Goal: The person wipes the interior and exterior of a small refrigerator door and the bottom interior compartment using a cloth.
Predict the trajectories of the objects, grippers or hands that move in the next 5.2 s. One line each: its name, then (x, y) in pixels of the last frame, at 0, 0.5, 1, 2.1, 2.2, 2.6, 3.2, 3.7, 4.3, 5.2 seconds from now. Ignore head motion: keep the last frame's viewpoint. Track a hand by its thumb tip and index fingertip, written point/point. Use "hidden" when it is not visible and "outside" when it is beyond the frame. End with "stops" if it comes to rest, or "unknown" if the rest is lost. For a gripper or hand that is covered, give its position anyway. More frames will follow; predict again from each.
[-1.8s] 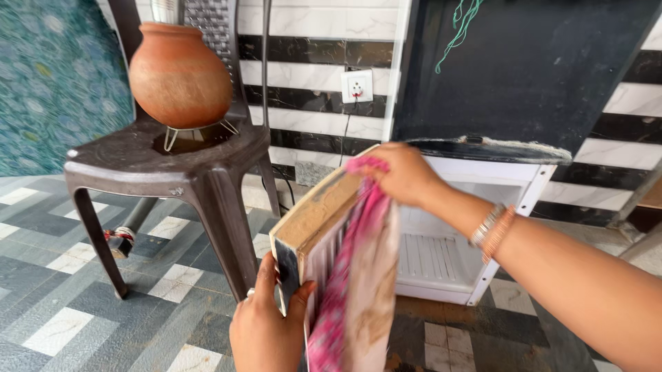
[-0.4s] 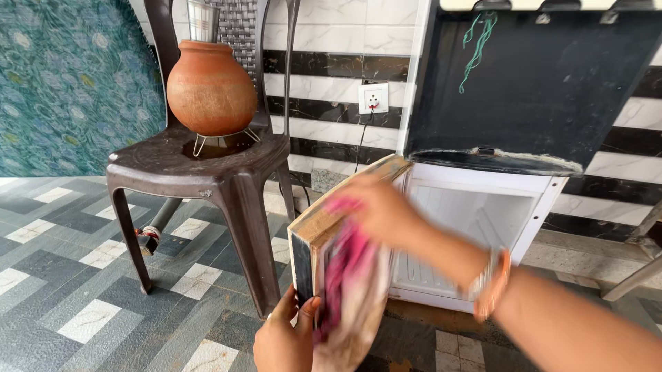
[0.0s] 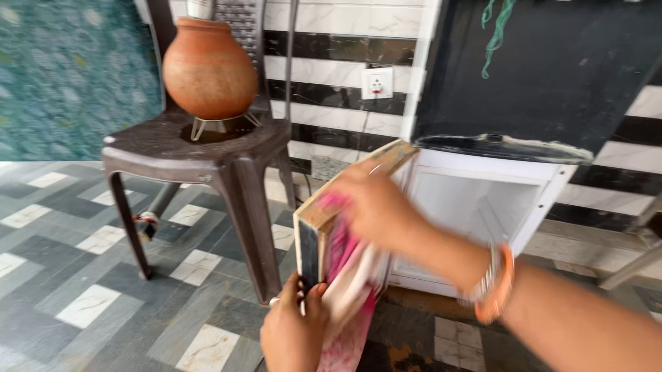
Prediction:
pink and cream cloth: (349, 279) (353, 284) (350, 265) (343, 303) (338, 302) (372, 261) (378, 243) (352, 268) (362, 256) (360, 265)
small refrigerator door: (346, 253) (349, 259) (348, 253) (370, 227) (366, 223) (342, 251) stops
left hand: (321, 285)/(295, 273) (320, 287)/(299, 279) (320, 285)/(297, 278) (317, 288)/(293, 276) (332, 292)/(295, 271) (316, 284)/(291, 275) (313, 284)/(287, 275) (315, 283)/(286, 272) (318, 284)/(291, 274) (318, 281)/(287, 250)
right hand: (355, 206)/(334, 195) (352, 203)/(333, 195) (336, 193)/(333, 186) (276, 239)/(268, 231) (296, 244)/(283, 241) (379, 156)/(373, 151) (394, 163)/(377, 156) (359, 195)/(342, 191) (361, 169)/(351, 170) (368, 183)/(362, 182)

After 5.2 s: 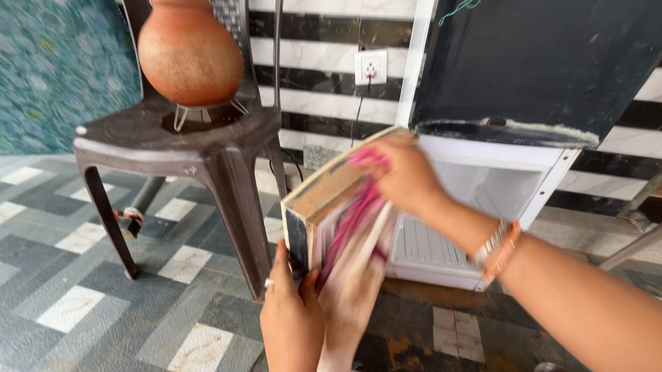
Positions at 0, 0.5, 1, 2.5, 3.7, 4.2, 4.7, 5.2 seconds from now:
pink and cream cloth: (355, 253) (320, 292) (355, 268) (353, 257) (360, 259) (389, 250) (363, 246) (338, 267)
small refrigerator door: (336, 238) (354, 212) (334, 234) (332, 226) (339, 236) (343, 234) (336, 232) (351, 223)
right hand: (362, 167)/(356, 165) (316, 264)/(288, 252) (375, 202)/(364, 183) (380, 192)/(358, 175) (393, 179)/(382, 164) (396, 162)/(390, 151) (373, 173)/(382, 156) (331, 219)/(336, 203)

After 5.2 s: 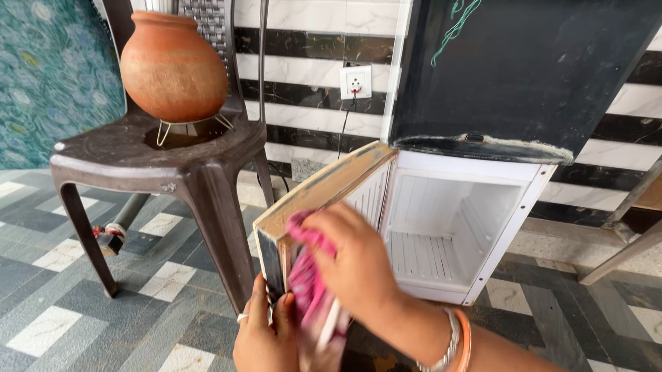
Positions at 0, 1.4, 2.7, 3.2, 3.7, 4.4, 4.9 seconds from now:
pink and cream cloth: (313, 291) (340, 282) (308, 268) (298, 283) (326, 255) (311, 292) (320, 277)
small refrigerator door: (331, 243) (319, 254) (319, 254) (330, 252) (317, 260) (328, 253) (323, 258)
right hand: (306, 242)/(311, 227) (338, 200)/(348, 189) (297, 176)/(278, 169) (276, 231)/(256, 216) (335, 174)/(314, 159) (315, 235)/(286, 228) (316, 203)/(290, 201)

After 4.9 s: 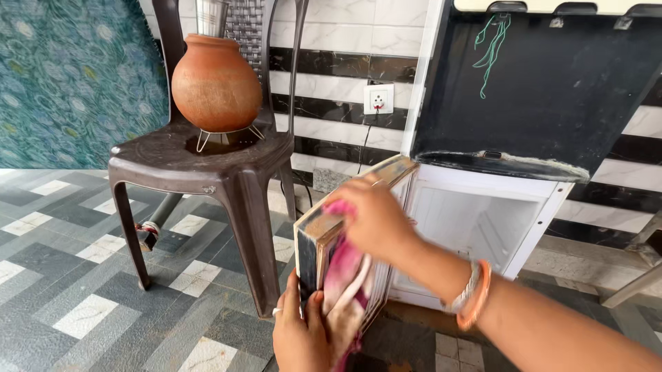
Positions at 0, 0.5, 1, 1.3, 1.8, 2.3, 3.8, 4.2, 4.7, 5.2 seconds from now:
pink and cream cloth: (346, 277) (398, 348) (369, 255) (346, 289) (341, 347) (359, 270) (379, 366) outside outside outside
small refrigerator door: (346, 263) (360, 256) (341, 257) (352, 244) (347, 245) (351, 238) (348, 256) stops
left hand: (318, 296)/(294, 273) (278, 326)/(270, 307) (309, 262)/(290, 235) (302, 265)/(296, 248) (303, 268)/(290, 252) (304, 272)/(292, 258) (302, 270)/(288, 261) (305, 274)/(288, 261) (309, 278)/(293, 260) (326, 284)/(282, 261)
right hand: (345, 210)/(322, 207) (404, 332)/(392, 317) (411, 221)/(400, 202) (318, 305)/(329, 268) (345, 322)/(353, 316) (328, 289)/(345, 263) (410, 318)/(424, 300) outside/(340, 364) (393, 327)/(395, 310) (370, 347)/(373, 328)

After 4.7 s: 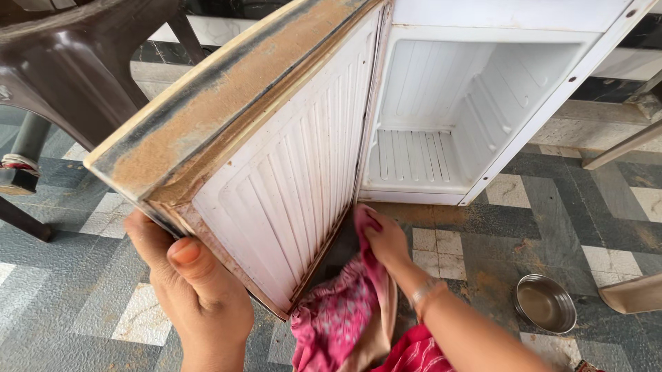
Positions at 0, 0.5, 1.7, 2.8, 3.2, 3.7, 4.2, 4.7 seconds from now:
pink and cream cloth: (346, 310) (336, 314) (316, 350) (313, 347) (331, 319) (318, 341) (325, 328) (313, 346)
small refrigerator door: (284, 170) (282, 161) (268, 188) (267, 189) (268, 177) (276, 166) (266, 174) (269, 171)
left hand: (183, 249)/(179, 198) (234, 243)/(161, 201) (232, 225)/(171, 191) (233, 223)/(168, 197) (263, 244)/(192, 203) (250, 232)/(190, 207) (255, 235)/(183, 205) (252, 230)/(202, 210)
right hand: (367, 227)/(369, 208) (344, 251)/(345, 230) (341, 318)/(321, 304) (292, 312)/(301, 296) (352, 225)/(357, 214) (307, 290)/(307, 286) (335, 251)/(332, 244) (309, 296)/(309, 289)

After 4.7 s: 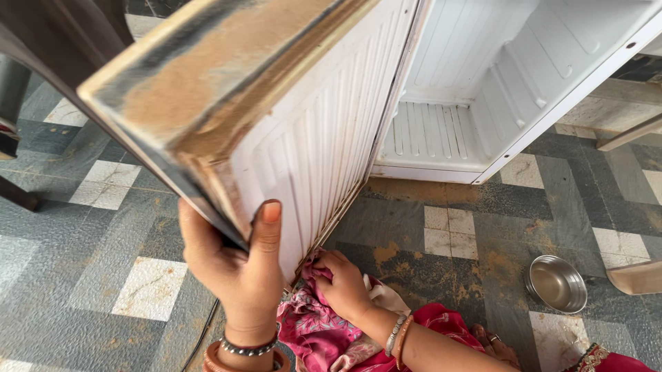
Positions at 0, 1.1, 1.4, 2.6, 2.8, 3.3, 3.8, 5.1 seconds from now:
pink and cream cloth: (321, 325) (301, 319) (292, 323) (329, 304) (309, 322) (339, 293) (338, 302) (309, 306)
left hand: (276, 204)/(219, 180) (260, 235)/(203, 170) (261, 235)/(195, 176) (273, 234)/(209, 191) (266, 235)/(187, 180) (271, 238)/(189, 187) (270, 235)/(186, 187) (275, 240)/(209, 191)
right hand: (317, 276)/(316, 269) (287, 293)/(293, 279) (288, 290)/(289, 276) (359, 214)/(356, 199) (323, 265)/(319, 255) (368, 199)/(359, 194) (351, 221)/(344, 214) (308, 272)/(306, 261)

